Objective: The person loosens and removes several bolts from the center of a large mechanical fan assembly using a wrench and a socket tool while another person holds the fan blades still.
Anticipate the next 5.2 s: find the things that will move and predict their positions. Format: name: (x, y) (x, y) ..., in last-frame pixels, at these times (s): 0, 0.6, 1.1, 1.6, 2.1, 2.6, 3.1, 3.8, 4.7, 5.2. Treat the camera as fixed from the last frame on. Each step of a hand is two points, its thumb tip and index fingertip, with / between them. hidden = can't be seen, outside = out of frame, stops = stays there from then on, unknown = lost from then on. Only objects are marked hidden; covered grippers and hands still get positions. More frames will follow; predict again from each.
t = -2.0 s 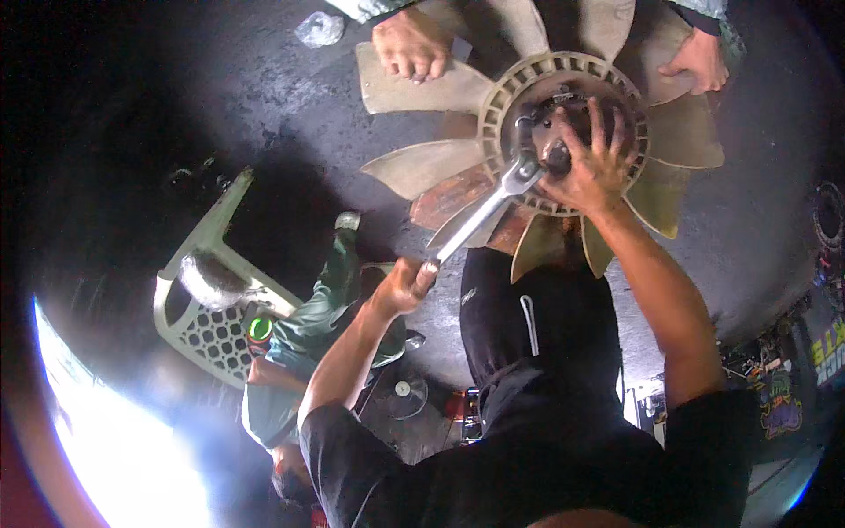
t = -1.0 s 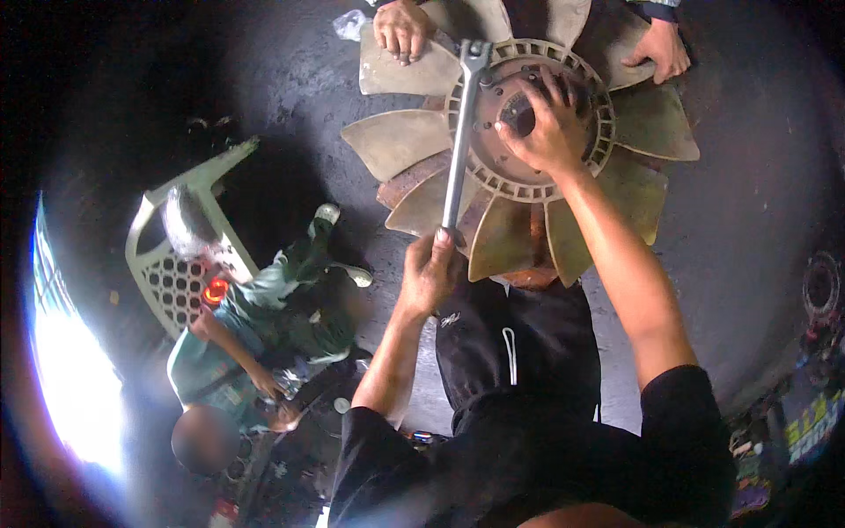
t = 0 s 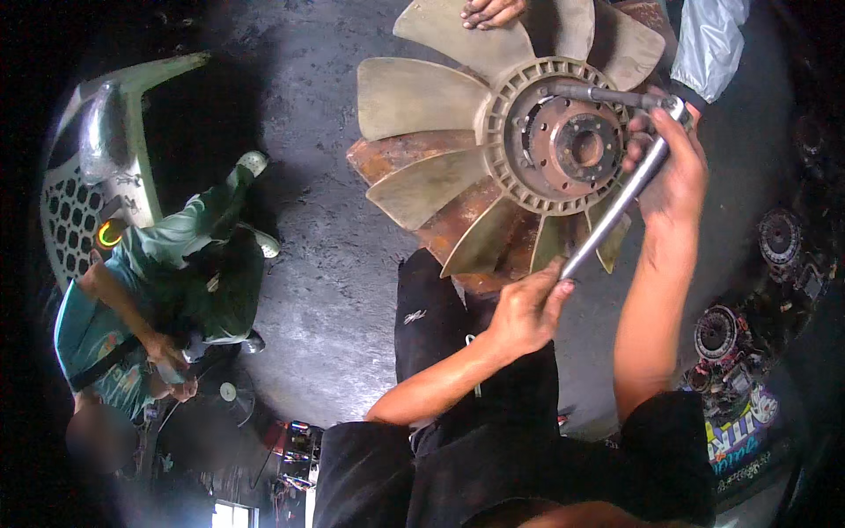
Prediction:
long steel breaker bar with socket extension: (629, 189) (696, 150) (683, 135) (666, 113) (654, 133) (645, 135) (641, 161) (807, 165) (824, 173) (815, 211)
left hand: (568, 285)/(562, 264) (573, 134)/(550, 93) (571, 135)/(556, 93) (580, 134)/(560, 88) (624, 112)/(610, 85) (605, 105)/(589, 78) (588, 95)/(581, 77) (755, 133)/(740, 115) unknown
right hand: (663, 105)/(654, 98) (705, 95)/(687, 77) (666, 104)/(654, 86) (648, 102)/(637, 84) (664, 214)/(675, 175) (649, 230)/(683, 191) (676, 268)/(686, 247) unknown

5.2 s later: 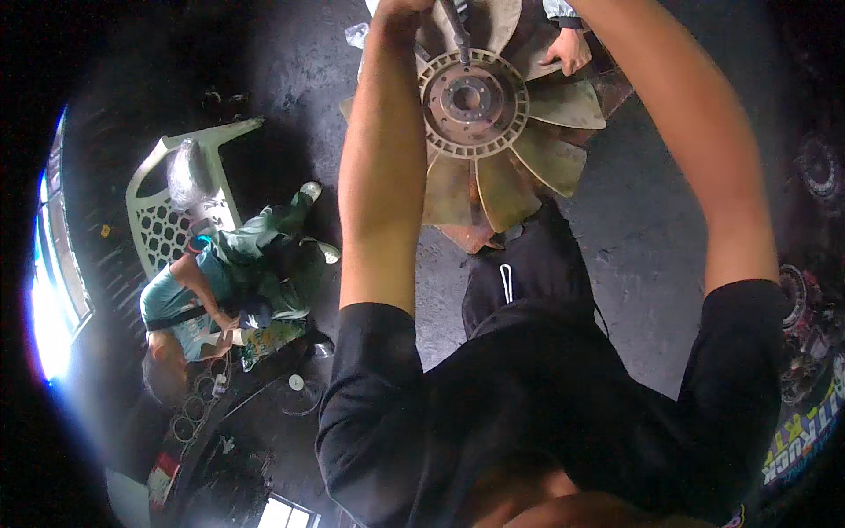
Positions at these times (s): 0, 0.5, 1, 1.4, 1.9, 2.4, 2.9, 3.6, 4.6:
long steel breaker bar with socket extension: (449, 11) outside outside outside outside outside outside outside (524, 7)
left hand: outside outside outside outside outside outside outside outside (515, 17)/(487, 14)

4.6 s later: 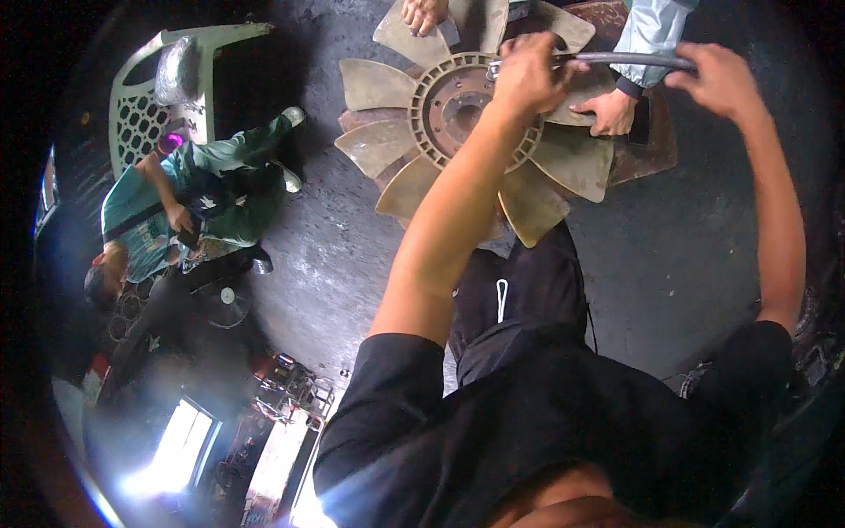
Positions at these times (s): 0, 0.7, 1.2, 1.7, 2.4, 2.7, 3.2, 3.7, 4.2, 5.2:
long steel breaker bar with socket extension: (597, 58) (545, 101) (520, 126) (475, 146) (456, 143) (444, 161) (444, 179) (448, 165) (470, 123) (469, 138)
left hand: (579, 66)/(550, 43) (498, 97)/(472, 68) (478, 111)/(463, 86) (453, 98)/(444, 95) (462, 114)/(448, 102) (454, 128)/(440, 112) (448, 132)/(434, 115) (453, 126)/(434, 107) (461, 109)/(432, 95) (499, 80)/(484, 68)
right hand: (678, 72)/(687, 49) (599, 143)/(609, 145) (579, 178)/(583, 198) (516, 209)/(522, 230) (486, 218)/(485, 225) (481, 221)/(484, 219) (469, 229)/(475, 227) (443, 226)/(448, 231) (460, 198)/(455, 209) (475, 227)/(480, 228)

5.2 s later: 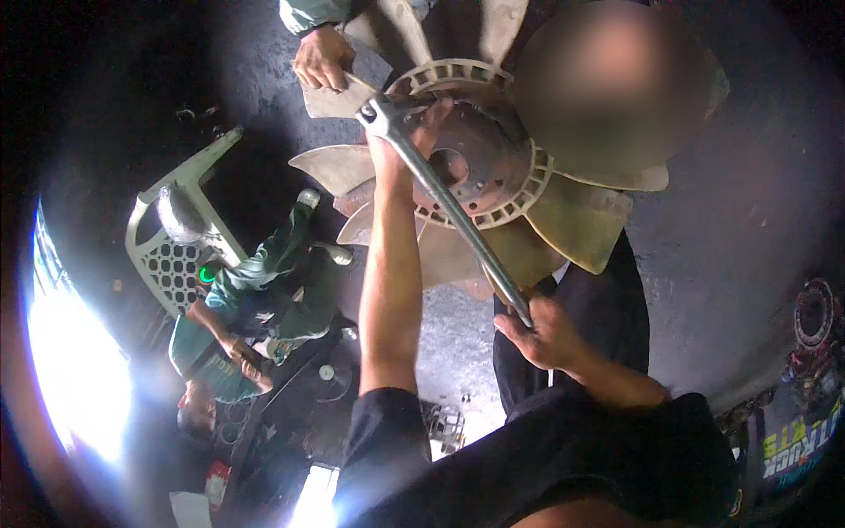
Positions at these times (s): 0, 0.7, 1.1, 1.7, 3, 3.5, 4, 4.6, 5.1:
long steel breaker bar with socket extension: (446, 201) (460, 231) (506, 222) (526, 240) hidden hidden hidden hidden hidden
left hand: (445, 98)/(422, 90) (457, 102)/(445, 94) (482, 108)/(466, 96) (482, 119)/(472, 107) unknown
right hand: (498, 322)/(508, 311) (597, 360)/(597, 341) (614, 329)/(613, 318) (628, 350)/(627, 330) unknown

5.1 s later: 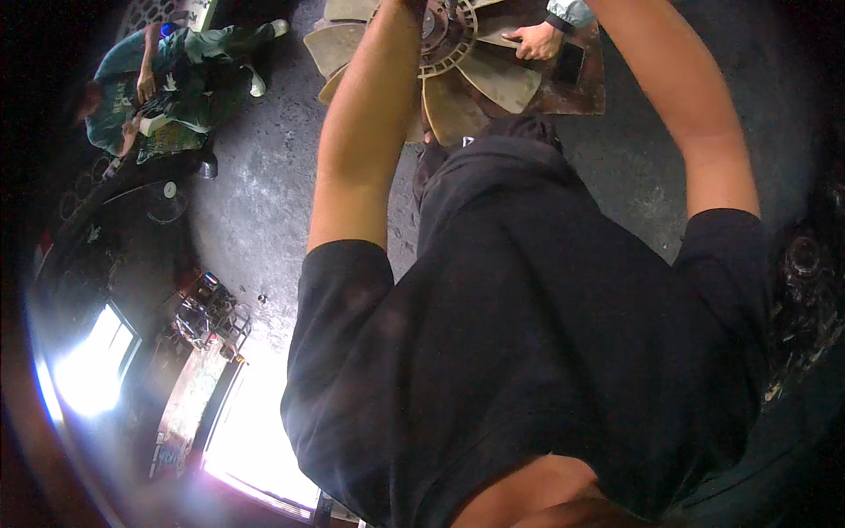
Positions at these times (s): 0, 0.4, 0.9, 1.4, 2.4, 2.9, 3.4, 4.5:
long steel breaker bar with socket extension: hidden hidden (519, 9) (518, 47) (490, 49) (491, 70) (485, 92) (502, 119)
left hand: outside outside (447, 23)/(437, 6) (461, 37)/outside (453, 3)/outside (421, 45)/(421, 5) (424, 40)/(422, 5) (415, 33)/(391, 9)
right hand: outside outside (593, 12)/(603, 5) (583, 49)/(590, 50) (554, 93)/(561, 93) (549, 81)/(566, 93) (534, 87)/(554, 106) (523, 112)/(540, 120)

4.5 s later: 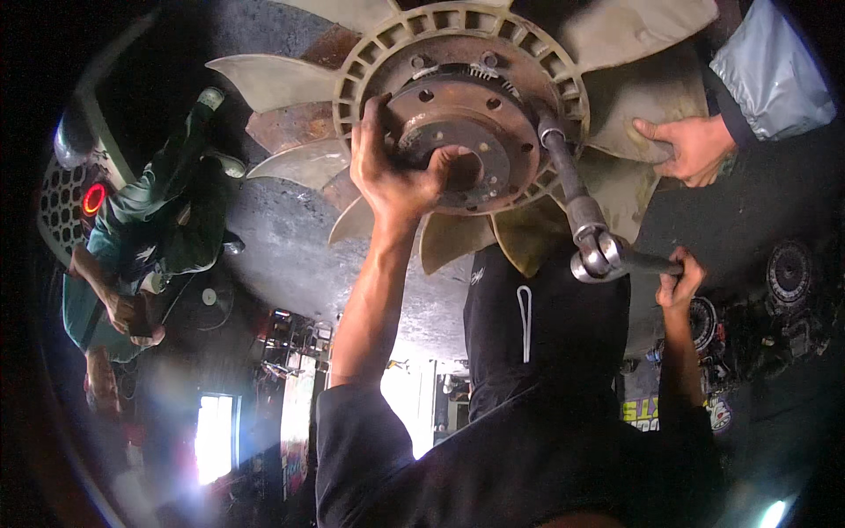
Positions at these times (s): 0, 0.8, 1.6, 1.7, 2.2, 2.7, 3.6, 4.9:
long steel breaker bar with socket extension: (626, 259) (656, 168) (620, 296) (587, 312) (490, 303) (485, 311) (555, 391) (395, 491)
left hand: (463, 147)/(379, 98) (570, 168)/(517, 107) (538, 266)/(547, 275) (494, 280)/(514, 281) (404, 244)/(417, 234) (409, 245)/(420, 242) (548, 369)/(499, 372) outside
right hand: (660, 273)/(673, 256) (687, 264)/(692, 259) (678, 309)/(692, 298) (656, 321)/(673, 310) (563, 350)/(579, 347) (546, 361)/(565, 349) (566, 458)/(587, 440) outside

